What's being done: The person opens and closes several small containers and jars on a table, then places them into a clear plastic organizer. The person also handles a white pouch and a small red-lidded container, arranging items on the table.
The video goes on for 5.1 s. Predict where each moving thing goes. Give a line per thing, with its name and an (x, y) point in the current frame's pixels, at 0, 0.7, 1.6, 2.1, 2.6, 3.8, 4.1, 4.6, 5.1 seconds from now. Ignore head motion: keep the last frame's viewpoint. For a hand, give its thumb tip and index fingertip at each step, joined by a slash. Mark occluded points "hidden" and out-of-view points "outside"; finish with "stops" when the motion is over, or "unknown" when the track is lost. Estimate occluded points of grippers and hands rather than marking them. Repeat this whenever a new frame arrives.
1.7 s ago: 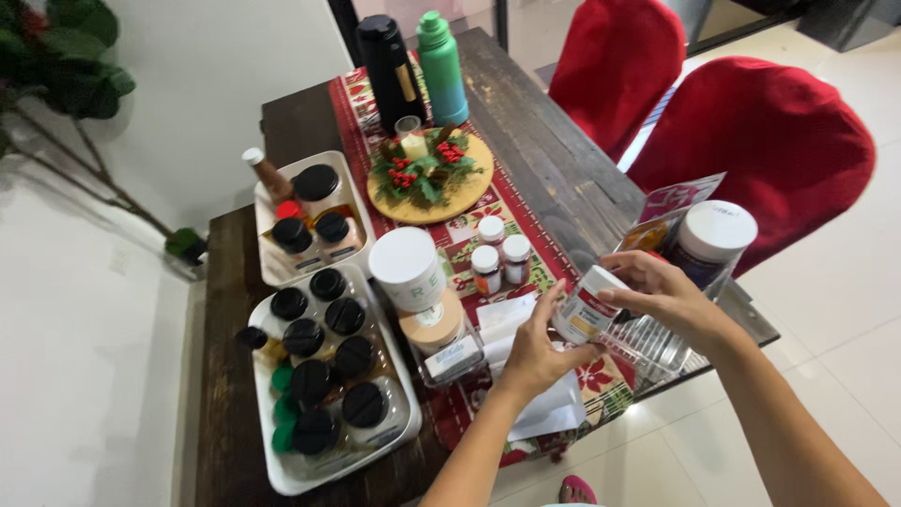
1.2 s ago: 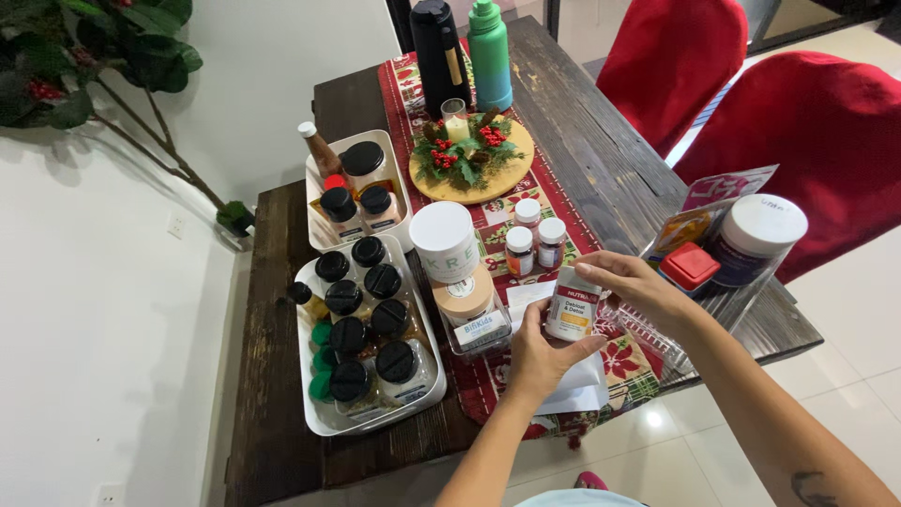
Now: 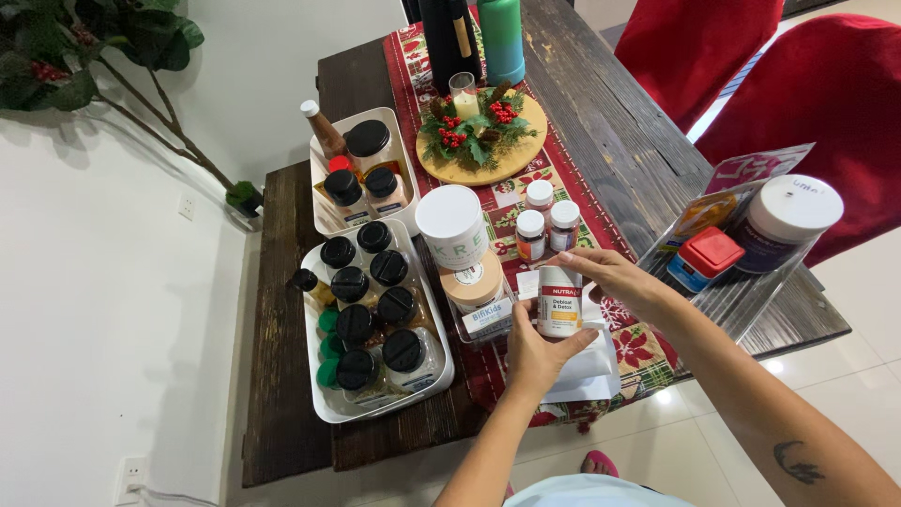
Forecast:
white supplement bottle with red and yellow label: (560, 301) (545, 317) (533, 309) (527, 332) (521, 332) (529, 342) (532, 338) (540, 341) (530, 345)
left hand: (595, 331)/(540, 302) (581, 342)/(541, 306) (547, 348)/(516, 294) (528, 375)/(526, 318) (530, 372)/(524, 314) (540, 374)/(530, 321) (546, 376)/(534, 322) (526, 351)/(546, 342) (499, 330)/(560, 351)
right hand: (565, 257)/(550, 270) (520, 305)/(537, 277) (540, 285)/(552, 273) (551, 347)/(500, 309) (561, 332)/(516, 297) (581, 342)/(550, 285) (568, 344)/(542, 298) (572, 340)/(534, 299) (569, 343)/(530, 318)

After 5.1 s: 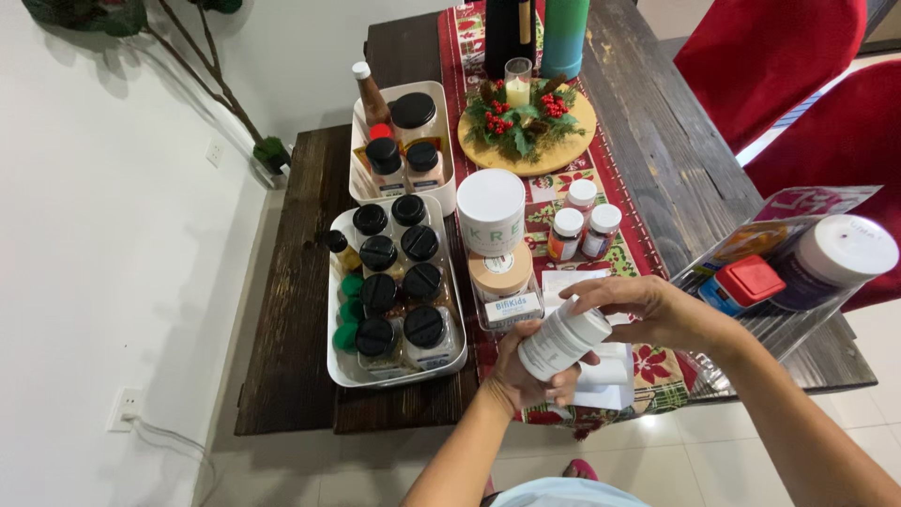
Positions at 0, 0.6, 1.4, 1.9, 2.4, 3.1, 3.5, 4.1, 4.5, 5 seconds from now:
white supplement bottle with red and yellow label: (563, 339) (552, 326) (570, 324) (571, 343) (591, 325) (595, 310) (636, 264) (628, 228) (615, 205) (604, 212)
left hand: (531, 320)/(592, 351) (528, 300)/(582, 335) (568, 332)/(591, 323) (552, 313)/(603, 348) (602, 360)/(596, 321) (619, 343)/(589, 289) (608, 343)/(569, 269) (579, 317)/(566, 285) (579, 313)/(570, 287) (622, 309)/(621, 279)
right hand: (605, 343)/(570, 312) (592, 339)/(561, 292) (599, 317)/(588, 272) (624, 355)/(576, 297) (606, 311)/(603, 305) (610, 321)/(588, 280) (652, 269)/(636, 237) (635, 230)/(628, 198) (617, 216)/(612, 171) (737, 268)/(781, 241)

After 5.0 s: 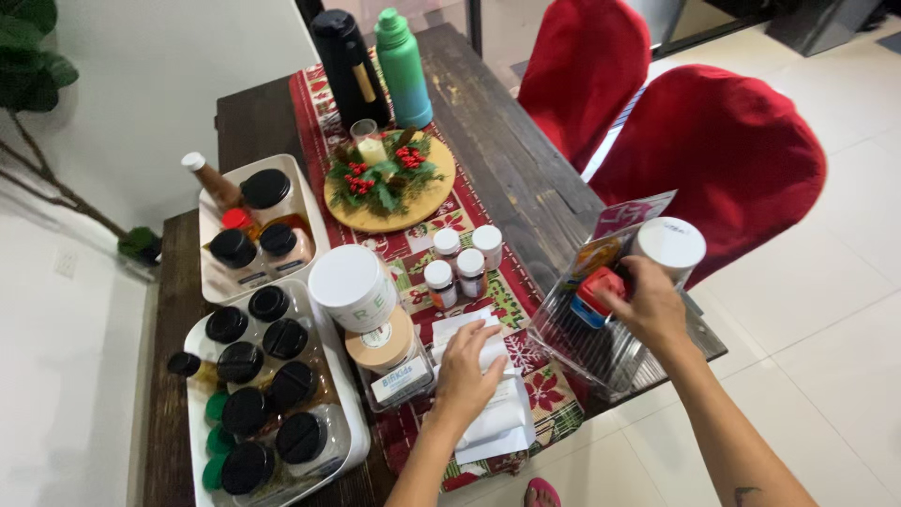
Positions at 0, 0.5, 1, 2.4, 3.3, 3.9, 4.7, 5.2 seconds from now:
blue-labelled container with square red lid: (597, 299) (584, 309) (526, 357) (485, 434) (475, 433) (464, 397) (467, 430) (451, 401)
left hand: (502, 360)/(495, 330) (537, 374)/(513, 321) (552, 381)/(502, 327) (492, 481)/(484, 385) (460, 473)/(476, 381) (473, 443)/(464, 360) (449, 454)/(483, 387) (446, 444)/(455, 368)
right hand: (595, 292)/(624, 260) (583, 309)/(608, 276) (522, 325)/(534, 314) (498, 481)/(452, 389) (513, 428)/(449, 398) (464, 420)/(486, 361) (507, 441)/(432, 405) (444, 407)/(459, 346)

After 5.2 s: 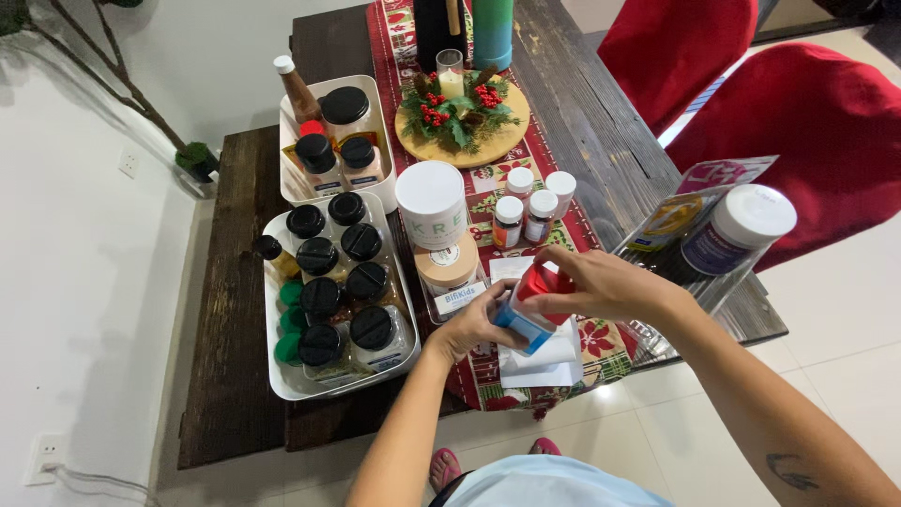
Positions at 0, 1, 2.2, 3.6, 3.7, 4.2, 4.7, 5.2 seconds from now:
blue-labelled container with square red lid: (532, 308) (523, 302) (552, 287) (550, 294) (547, 293) (558, 300) (593, 320) (590, 309)
left hand: (518, 349)/(529, 287) (517, 335)/(521, 271) (567, 315)/(536, 260) (565, 325)/(531, 270) (562, 321)/(529, 268) (572, 329)/(543, 269) (598, 362)/(576, 281) (583, 333)/(573, 268)
right hand: (531, 307)/(543, 262) (556, 289)/(541, 239) (675, 249)/(624, 218) (670, 269)/(616, 238) (668, 274)/(617, 243) (619, 309)/(608, 263) (618, 332)/(598, 271) (630, 315)/(588, 256)

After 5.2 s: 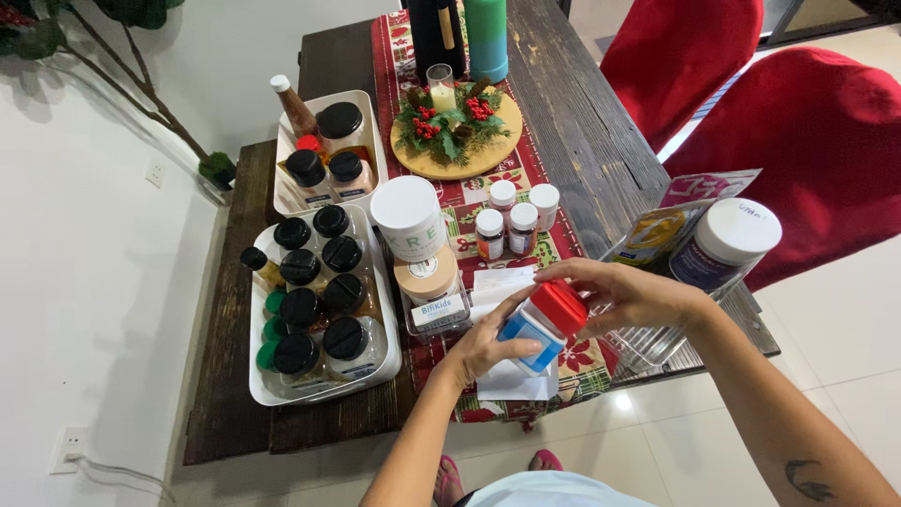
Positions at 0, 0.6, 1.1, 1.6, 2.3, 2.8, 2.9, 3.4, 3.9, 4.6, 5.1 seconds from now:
blue-labelled container with square red lid: (542, 328) (523, 299) (498, 305) (474, 316) (485, 314) (493, 311) (492, 309) (500, 307) (564, 225) (544, 235) (544, 235)
left hand: (533, 352)/(534, 286) (537, 336)/(524, 262) (518, 341)/(498, 264) (500, 345)/(483, 268) (504, 349)/(491, 273) (514, 337)/(496, 272) (515, 335)/(495, 270) (522, 334)/(495, 269) (495, 307)/(478, 260) (519, 301)/(512, 261) (556, 297)/(553, 258)
right hand: (577, 335)/(539, 276) (546, 289)/(532, 276) (530, 303)/(522, 268) (513, 316)/(499, 271) (502, 290)/(512, 274) (505, 305)/(507, 264) (504, 303)/(508, 262) (504, 302)/(515, 272) (559, 238)/(585, 201) (576, 230)/(592, 196) (689, 239)/(767, 188)

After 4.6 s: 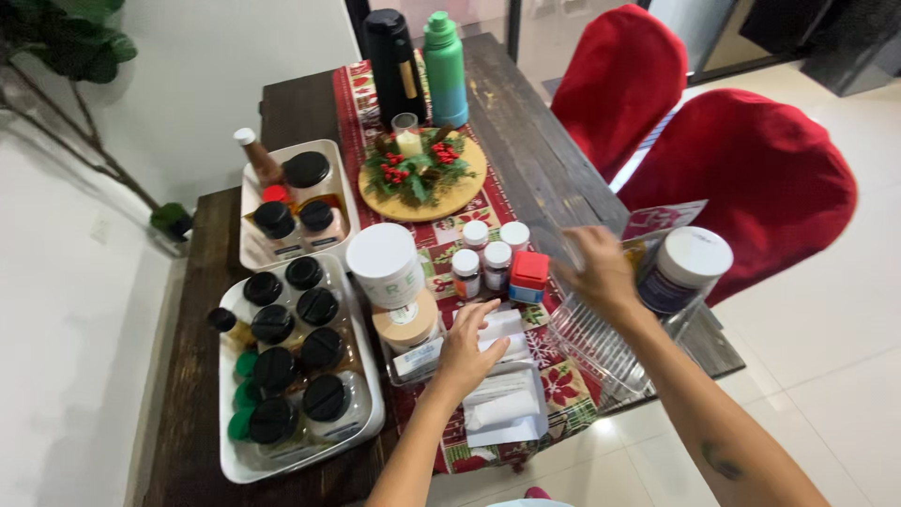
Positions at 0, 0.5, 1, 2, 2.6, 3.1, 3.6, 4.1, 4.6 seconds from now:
large white jar with purple label: (683, 270) (680, 269) (676, 276) (486, 343) (490, 357) (486, 353) (486, 344) (475, 356) (469, 382)
left hand: (508, 342)/(498, 302) (544, 336)/(538, 296) (548, 336)/(541, 298) (441, 329)/(486, 323) (445, 339)/(493, 344) (433, 333)/(474, 336) (435, 329)/(475, 334) (420, 340)/(469, 329) (421, 343)/(469, 326)
right hand: (557, 266)/(569, 233) (663, 267)/(727, 217) (661, 272)/(712, 219) (462, 335)/(480, 272) (501, 378)/(480, 289) (510, 381)/(472, 296) (480, 353)/(494, 278) (547, 354)/(507, 260) (600, 357)/(567, 283)

